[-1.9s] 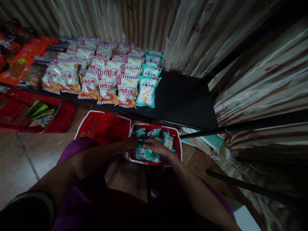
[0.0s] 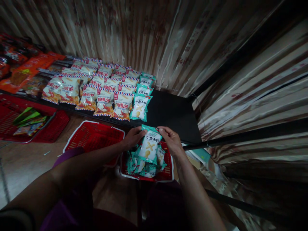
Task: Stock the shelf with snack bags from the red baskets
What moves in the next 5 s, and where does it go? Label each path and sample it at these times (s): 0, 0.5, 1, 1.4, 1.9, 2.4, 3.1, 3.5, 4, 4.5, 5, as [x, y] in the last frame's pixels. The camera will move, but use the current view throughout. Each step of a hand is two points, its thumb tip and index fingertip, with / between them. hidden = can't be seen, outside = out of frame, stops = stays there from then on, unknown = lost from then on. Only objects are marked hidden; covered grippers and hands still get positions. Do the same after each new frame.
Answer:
teal and white snack bag: [150, 144] [150, 132] [153, 131] [150, 129] [149, 126] [151, 128] [157, 121] [155, 122] [157, 130] [160, 137] [160, 137]
left hand: [147, 130]/[144, 136] [146, 119]/[143, 125] [153, 126]/[150, 124] [149, 121]/[148, 120] [146, 119]/[146, 118] [149, 121]/[150, 117] [153, 136]/[154, 120] [155, 137]/[152, 117] [151, 136]/[155, 127] [155, 140]/[158, 135] [156, 140]/[158, 136]
right hand: [160, 130]/[157, 129] [154, 140]/[153, 131] [154, 137]/[155, 129] [152, 138]/[154, 127] [150, 141]/[155, 126] [156, 136]/[157, 125] [159, 134]/[167, 121] [159, 138]/[163, 123] [174, 128]/[170, 123] [172, 128]/[168, 129] [172, 127]/[168, 129]

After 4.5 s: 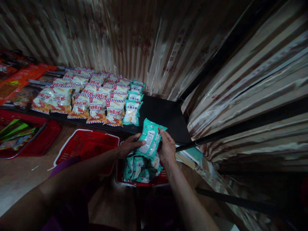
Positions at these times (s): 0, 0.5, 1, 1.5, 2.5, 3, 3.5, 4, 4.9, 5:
teal and white snack bag: [151, 139] [151, 140] [149, 135] [148, 132] [149, 125] [155, 133] [158, 140] [145, 147] [143, 135] [143, 135]
left hand: [146, 143]/[149, 137] [146, 143]/[150, 138] [145, 137]/[148, 133] [143, 134]/[148, 129] [143, 135]/[144, 127] [146, 142]/[149, 134] [150, 148]/[152, 139] [142, 128]/[136, 137] [137, 122]/[134, 131] [138, 123]/[135, 131]
right hand: [161, 130]/[158, 132] [161, 129]/[158, 131] [161, 130]/[159, 126] [156, 132]/[159, 125] [151, 135]/[152, 131] [170, 127]/[166, 123] [170, 127]/[170, 129] [155, 130]/[154, 131] [134, 148]/[144, 128] [134, 148]/[145, 127]

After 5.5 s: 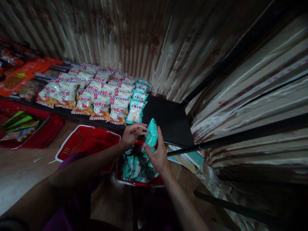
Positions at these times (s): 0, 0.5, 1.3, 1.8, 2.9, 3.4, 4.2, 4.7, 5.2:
teal and white snack bag: [152, 135] [151, 140] [148, 142] [144, 142] [152, 145] [151, 145] [148, 131] [155, 127] [149, 121]
left hand: [146, 128]/[146, 130] [145, 130]/[149, 129] [144, 124]/[141, 129] [144, 126]/[142, 130] [151, 145]/[151, 143] [147, 141]/[145, 143] [145, 130]/[143, 132] [147, 137]/[148, 129] [138, 132]/[138, 123]
right hand: [145, 143]/[158, 127] [155, 144]/[156, 130] [155, 142]/[151, 137] [154, 140]/[150, 134] [163, 132]/[162, 134] [165, 132]/[160, 132] [147, 146]/[148, 139] [152, 142]/[154, 135] [149, 131]/[149, 126]

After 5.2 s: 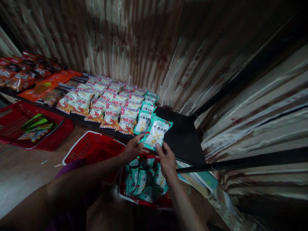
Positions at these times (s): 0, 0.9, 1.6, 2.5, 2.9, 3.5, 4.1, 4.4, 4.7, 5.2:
teal and white snack bag: [157, 133] [145, 128] [146, 127] [148, 125] [148, 125] [150, 126] [149, 127] [148, 127] [147, 127] [146, 126]
left hand: [146, 143]/[146, 134] [133, 139]/[137, 130] [136, 139]/[138, 128] [138, 138]/[140, 126] [139, 138]/[140, 126] [141, 140]/[141, 127] [129, 128]/[128, 118] [129, 124]/[125, 114] stops
right hand: [157, 144]/[156, 138] [147, 137]/[150, 133] [145, 134]/[152, 130] [145, 133]/[155, 127] [145, 132]/[154, 127] [145, 132]/[159, 125] [145, 131]/[159, 126] [145, 130]/[158, 125] [144, 130]/[157, 125] [143, 130]/[155, 125]

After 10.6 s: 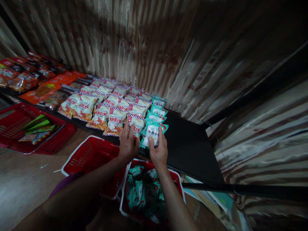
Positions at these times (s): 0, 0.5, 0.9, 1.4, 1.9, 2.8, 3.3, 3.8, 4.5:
left hand: [136, 139]/[134, 125] [136, 138]/[134, 125] [137, 138]/[134, 125] [137, 139]/[134, 125] [137, 141]/[135, 127] [136, 140]/[135, 126] [141, 149]/[144, 137] [143, 175]/[149, 172] [137, 168]/[138, 168]
right hand: [151, 138]/[160, 127] [150, 137]/[159, 126] [150, 137]/[158, 126] [147, 139]/[164, 129] [154, 144]/[165, 133] [151, 144]/[162, 132] [163, 154]/[168, 142] [161, 180]/[158, 169] [145, 175]/[143, 165]

